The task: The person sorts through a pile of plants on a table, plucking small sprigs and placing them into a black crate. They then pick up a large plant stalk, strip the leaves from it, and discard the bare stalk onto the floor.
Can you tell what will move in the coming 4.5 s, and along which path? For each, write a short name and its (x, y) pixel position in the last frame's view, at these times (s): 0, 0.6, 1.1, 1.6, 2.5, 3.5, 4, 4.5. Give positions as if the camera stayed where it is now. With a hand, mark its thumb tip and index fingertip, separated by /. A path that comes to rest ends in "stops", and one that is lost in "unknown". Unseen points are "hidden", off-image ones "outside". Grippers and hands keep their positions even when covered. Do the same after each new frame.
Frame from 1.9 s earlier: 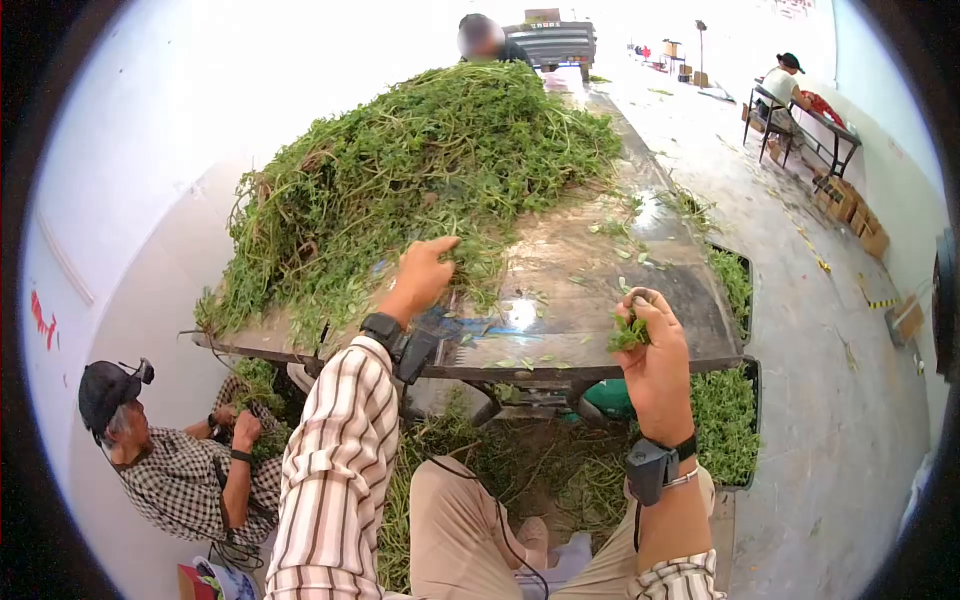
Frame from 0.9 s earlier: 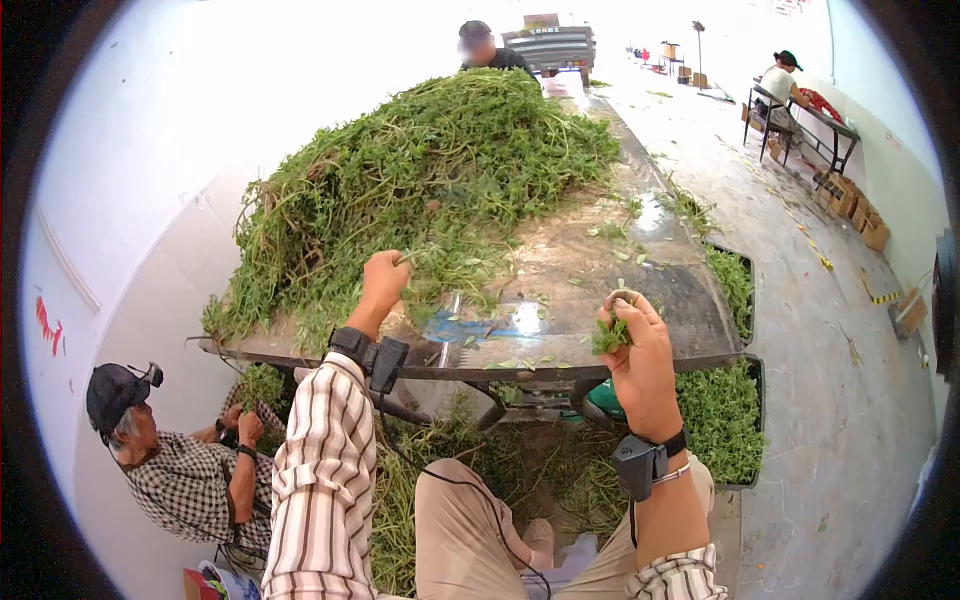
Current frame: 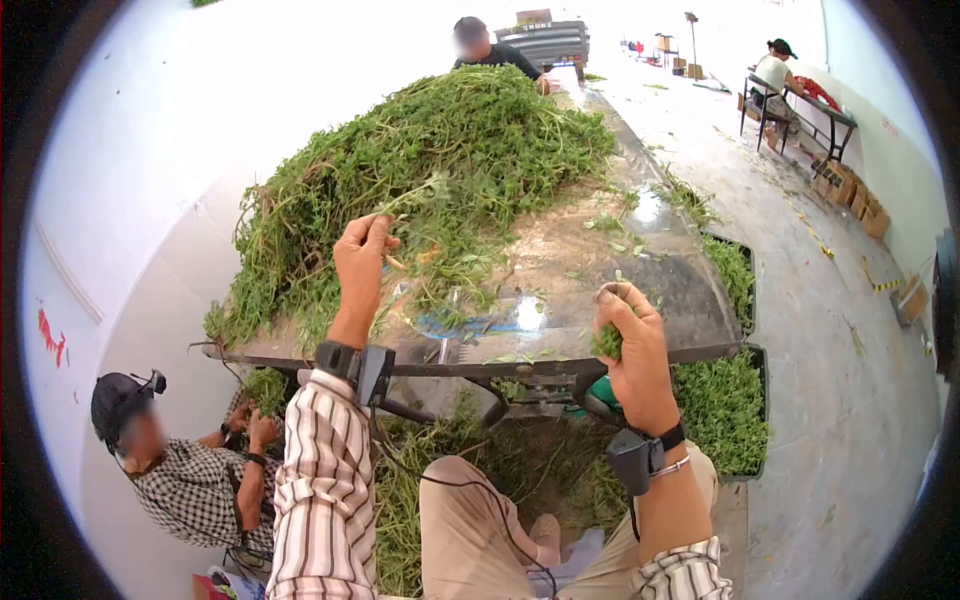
bunch of green leafy sprigs: (606, 340) (588, 350) (542, 364) (600, 340) (522, 410) (609, 334) (594, 345) (544, 409)
leafy stalk with pale root: (399, 204) (478, 309) (489, 368) (454, 369) (475, 402) hidden hidden hidden
short leafy stalk: hidden hidden hidden hidden hidden (444, 290) (421, 261) (480, 344)
left hand: (390, 224)/(396, 224) (462, 319)/(466, 322) (488, 376)/(489, 366) (450, 378)/(464, 375) (483, 404)/(484, 388) (432, 303)/(438, 291) (415, 263)/(423, 266) (476, 335)/(481, 328)
right hand: (608, 295)/(606, 296) (580, 309)/(572, 296) (537, 354)/(533, 340) (623, 307)/(608, 308) (524, 373)/(524, 362) (625, 296)/(616, 293) (602, 298)/(597, 296) (526, 363)/(528, 341)

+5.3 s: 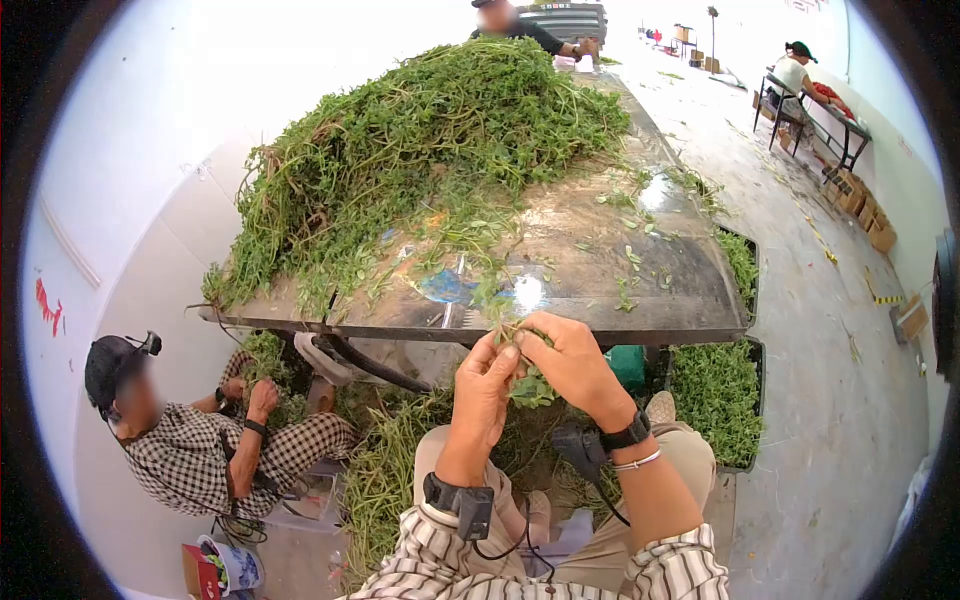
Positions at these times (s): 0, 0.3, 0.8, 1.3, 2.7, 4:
bunch of green leafy sprigs: (531, 388) (525, 386) (518, 394) (516, 399) (588, 325) (555, 352)
short leafy stalk: (499, 327) (494, 329) (497, 353) (494, 357) hidden hidden
small green sprig: hidden hidden hidden hidden (428, 243) (542, 308)
left hand: (515, 346)/(511, 326) (495, 348)/(501, 332) (493, 364)/(505, 356) (490, 365)/(491, 361) (422, 253)/(419, 235) (541, 321)/(538, 287)
right hand: (525, 338)/(526, 340) (522, 338)/(524, 334) (511, 354)/(495, 327) (510, 356)/(506, 348) (601, 284)/(589, 281) (557, 303)/(546, 297)

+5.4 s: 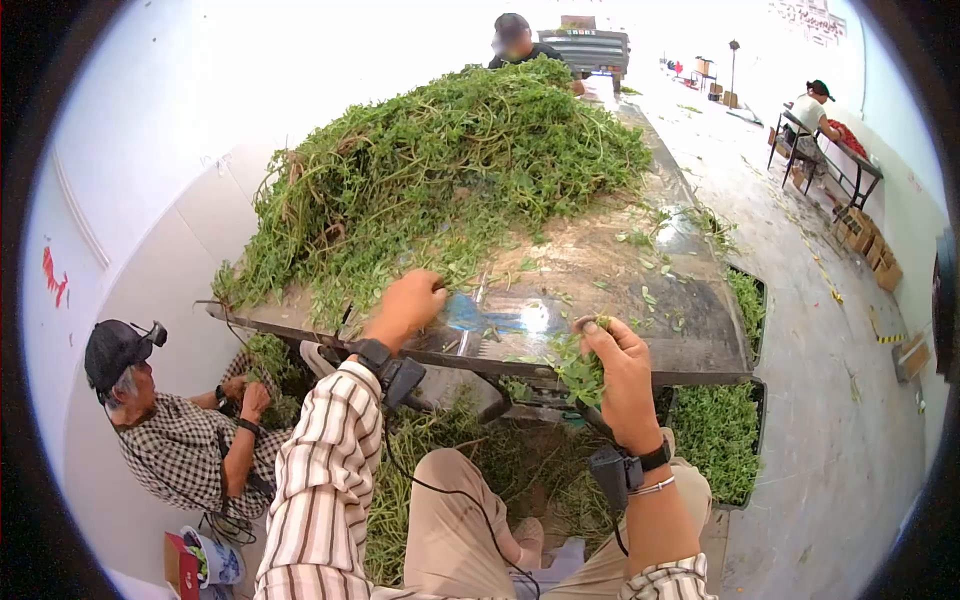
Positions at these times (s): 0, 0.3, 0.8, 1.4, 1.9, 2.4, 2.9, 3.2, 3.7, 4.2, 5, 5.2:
bunch of green leafy sprigs: (578, 367) (577, 368) (577, 364) (569, 391) (541, 406) (562, 385) (543, 410) (524, 424) (564, 385) (523, 421) (621, 363) (676, 350)
branching leafy stalk: (456, 270) (461, 261) (463, 178) (508, 345) (490, 367) (513, 393) (492, 378) (499, 381) (509, 385) (495, 397) (368, 380) hidden
left hand: (442, 293)/(436, 283) (452, 282)/(446, 279) (429, 231)/(438, 236) (478, 378)/(490, 380) (463, 390)/(471, 381) (490, 403)/(499, 397) (474, 397)/(481, 396) (483, 400)/(489, 398) (485, 413)/(492, 407) (498, 411)/(500, 426) (370, 405)/(368, 406) (355, 411)/(334, 388)
right hand: (593, 326)/(579, 329) (592, 327)/(577, 330) (598, 322)/(580, 330) (569, 348)/(569, 325) (541, 373)/(540, 359) (582, 358)/(583, 354) (545, 368)/(537, 366) (520, 394)/(516, 373) (569, 362)/(568, 348) (519, 394)/(516, 380) (639, 321)/(629, 317) (705, 319)/(692, 310)

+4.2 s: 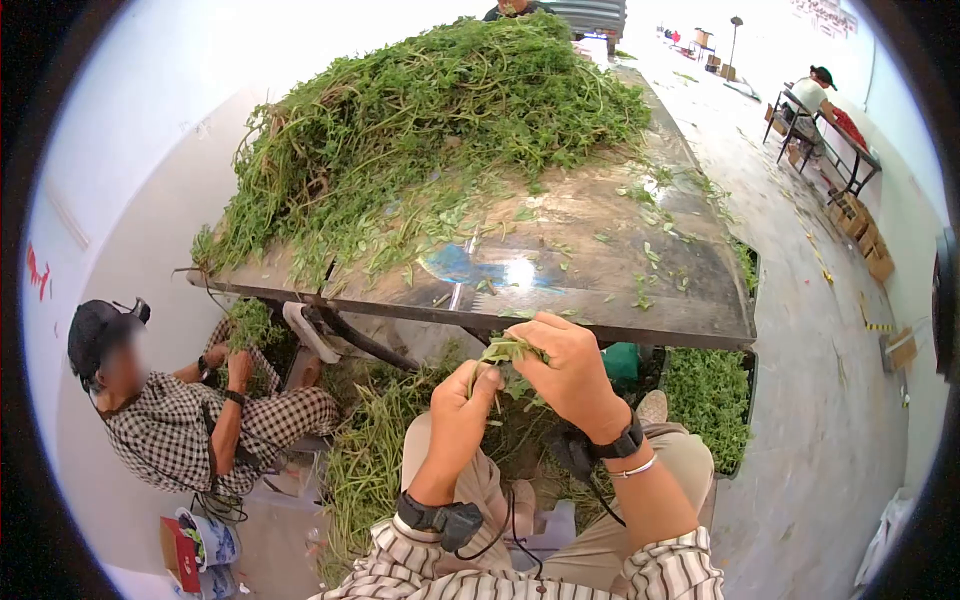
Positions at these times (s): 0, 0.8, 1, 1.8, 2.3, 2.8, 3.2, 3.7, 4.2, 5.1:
bunch of green leafy sprigs: (525, 381) (630, 320) (688, 309) hidden hidden hidden hidden hidden hidden hidden
branching leafy stalk: (494, 355) (354, 340) hidden hidden hidden hidden hidden hidden hidden hidden
left hand: (496, 371)/(498, 387) (356, 367)/(355, 368) (341, 374)/(318, 350) (375, 364)/(364, 338) (371, 216)/(370, 180) (533, 138)/(515, 105) (564, 143)/(517, 111) (524, 151)/(516, 146) (537, 139)/(516, 129) (463, 92)/(468, 58)
right hand: (521, 352)/(517, 336) (651, 276)/(640, 271) (720, 278)/(704, 269) (763, 373)/(765, 341) (541, 324)/(523, 315) (647, 282)/(632, 280) (652, 284)/(639, 281) (645, 285)/(632, 280) (631, 287)/(617, 285) (639, 279)/(631, 276)

